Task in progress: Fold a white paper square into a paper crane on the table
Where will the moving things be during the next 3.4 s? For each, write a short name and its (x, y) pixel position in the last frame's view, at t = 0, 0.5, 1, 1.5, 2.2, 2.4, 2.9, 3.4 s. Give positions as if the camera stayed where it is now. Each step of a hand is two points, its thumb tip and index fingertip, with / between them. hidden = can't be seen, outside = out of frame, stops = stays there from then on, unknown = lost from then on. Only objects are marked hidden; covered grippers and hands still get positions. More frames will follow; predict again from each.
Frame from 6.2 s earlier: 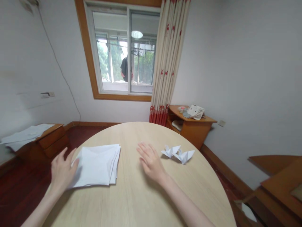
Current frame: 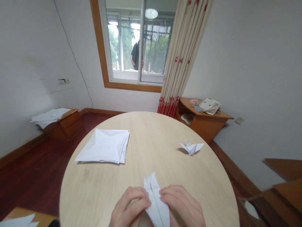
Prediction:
white paper crane: (155, 202) (155, 217) (155, 203) (154, 194) (156, 201) (152, 204) (152, 196) (120, 149)
left hand: (142, 208)/(151, 205) (150, 216)/(157, 218) (153, 192)/(155, 192) (153, 194)/(146, 182) (147, 201)/(154, 205) (144, 191)/(150, 195) (140, 188)/(143, 184) (109, 154)/(108, 152)

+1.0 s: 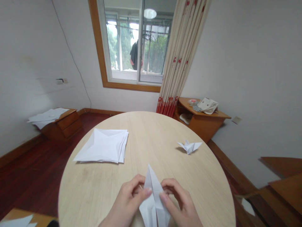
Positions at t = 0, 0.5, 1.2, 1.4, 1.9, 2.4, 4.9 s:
white paper crane: (153, 201) (153, 192) (155, 199) (150, 202) (151, 194) (119, 149) hidden
left hand: (152, 190)/(154, 190) (152, 192)/(145, 181) (145, 198)/(152, 202) (143, 189)/(149, 193) (139, 187)/(142, 183) (108, 153)/(107, 151) (99, 141)/(96, 135)
right hand: (161, 193)/(158, 193) (160, 185)/(157, 178) (167, 184)/(152, 194) (154, 202)/(151, 205) (161, 199)/(159, 165) (139, 144)/(137, 142) (118, 139)/(120, 136)

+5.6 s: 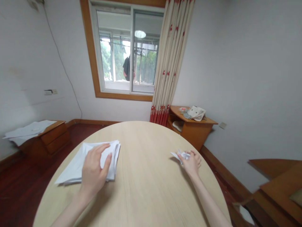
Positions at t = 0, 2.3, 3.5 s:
white paper crane: (182, 157) outside (146, 212)
left hand: (110, 154)/(109, 146) (141, 223)/(146, 208) (138, 220)/(140, 201)
right hand: (180, 149)/(186, 151) (154, 222)/(149, 202) (153, 209)/(150, 194)

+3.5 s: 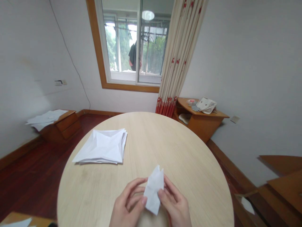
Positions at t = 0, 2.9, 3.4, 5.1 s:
white paper crane: (154, 189) (148, 193) (148, 193) (151, 207)
left hand: (145, 196)/(147, 181) (144, 195)/(145, 195) (143, 190)/(148, 191) (138, 212)/(145, 206)
right hand: (159, 188)/(157, 176) (144, 196)/(146, 176) (152, 185)/(150, 181) (168, 211)/(155, 206)

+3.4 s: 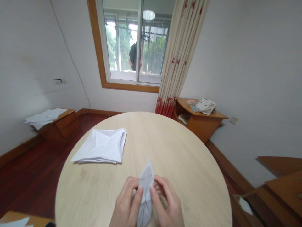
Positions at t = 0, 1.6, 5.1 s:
white paper crane: (146, 192) (149, 206) (146, 176)
stack of white paper squares: (102, 146) (102, 146) (108, 131)
left hand: (141, 189)/(147, 191) (136, 211)/(144, 205) (98, 136)/(96, 131)
right hand: (150, 185)/(148, 180) (167, 210)/(153, 206) (130, 176)/(132, 158)

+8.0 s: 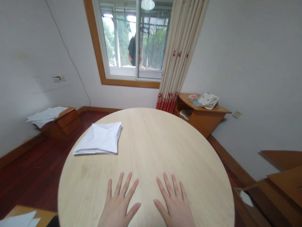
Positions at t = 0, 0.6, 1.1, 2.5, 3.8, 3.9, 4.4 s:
creased white paper square: hidden hidden hidden (105, 137) (149, 153) (149, 154) (148, 156)
left hand: (135, 201)/(139, 180) (135, 199)/(139, 180) (126, 182)/(129, 166) (89, 140)/(89, 137) (134, 150)/(131, 144) (135, 153)/(133, 144) (134, 151)/(129, 144)
right hand: (155, 199)/(156, 178) (156, 198)/(157, 178) (152, 184)/(150, 165) (119, 143)/(116, 139) (161, 148)/(161, 144) (161, 148)/(161, 144) (161, 150)/(159, 146)

